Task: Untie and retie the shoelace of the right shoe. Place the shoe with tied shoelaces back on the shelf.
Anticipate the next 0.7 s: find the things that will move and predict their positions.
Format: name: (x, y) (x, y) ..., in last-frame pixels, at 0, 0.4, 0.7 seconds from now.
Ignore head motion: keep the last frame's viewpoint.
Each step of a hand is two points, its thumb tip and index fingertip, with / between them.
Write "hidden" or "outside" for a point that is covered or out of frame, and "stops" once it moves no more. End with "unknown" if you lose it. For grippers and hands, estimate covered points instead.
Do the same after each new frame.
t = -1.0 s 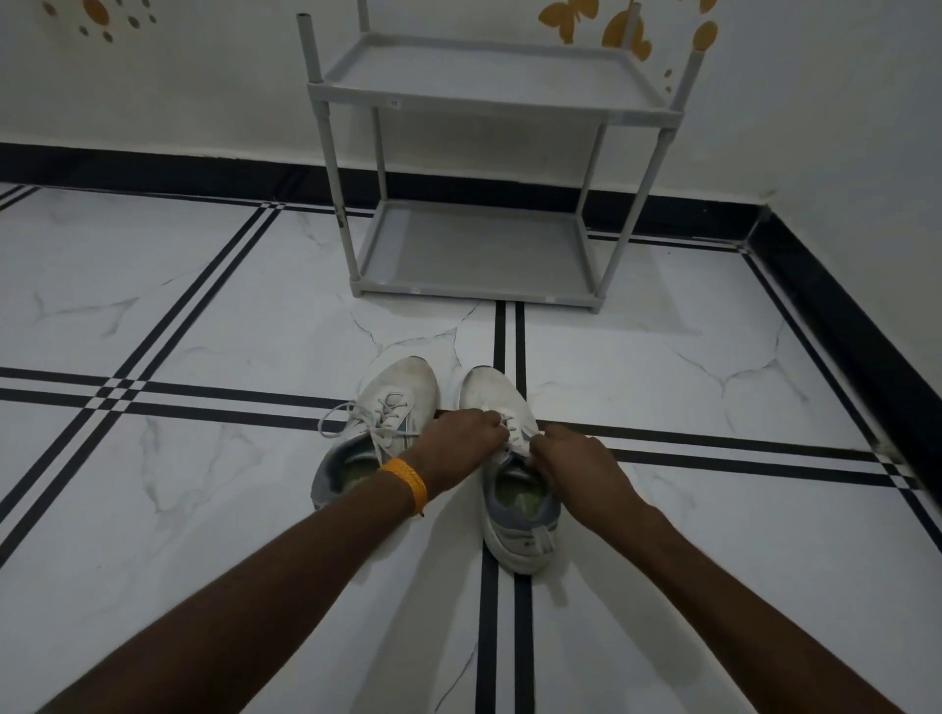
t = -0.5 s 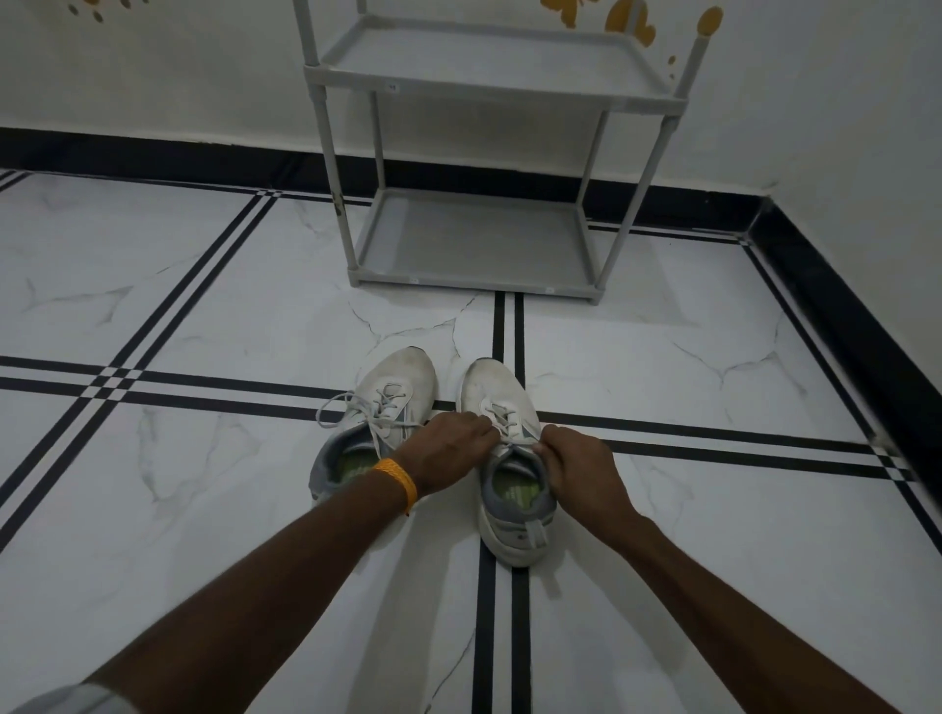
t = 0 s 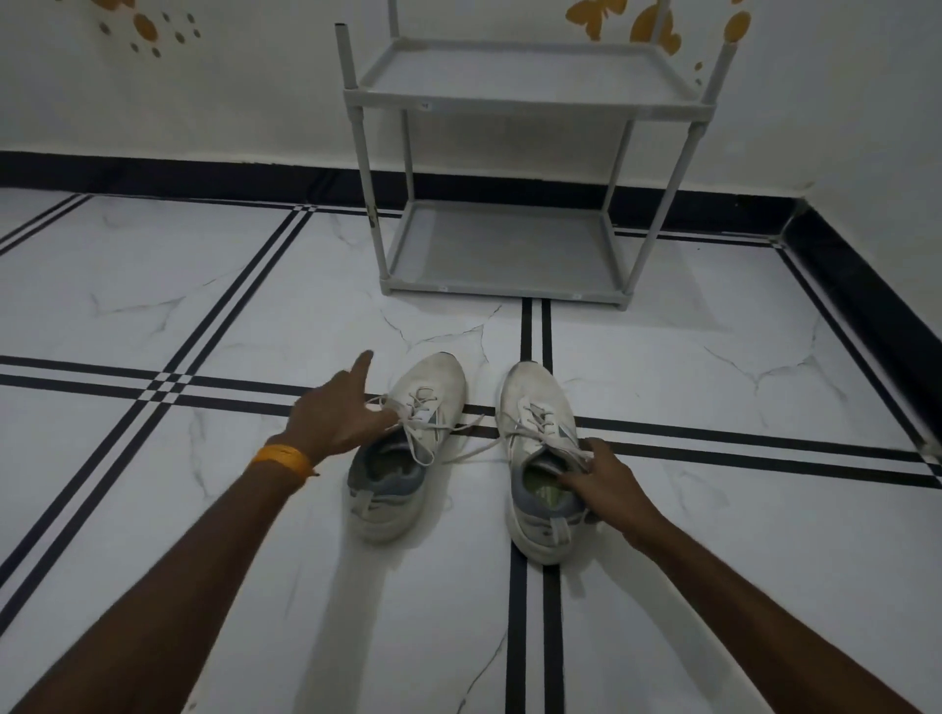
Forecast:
white sneaker with grey collar: (408, 445) (432, 424) (454, 384)
white sneaker with grey collar: (540, 459) (508, 431) (524, 410)
left hand: (399, 413)/(369, 361) (431, 431)/(420, 414) (442, 402)/(438, 374)
right hand: (552, 470)/(567, 453) (523, 439)/(525, 425) (549, 422)/(552, 397)

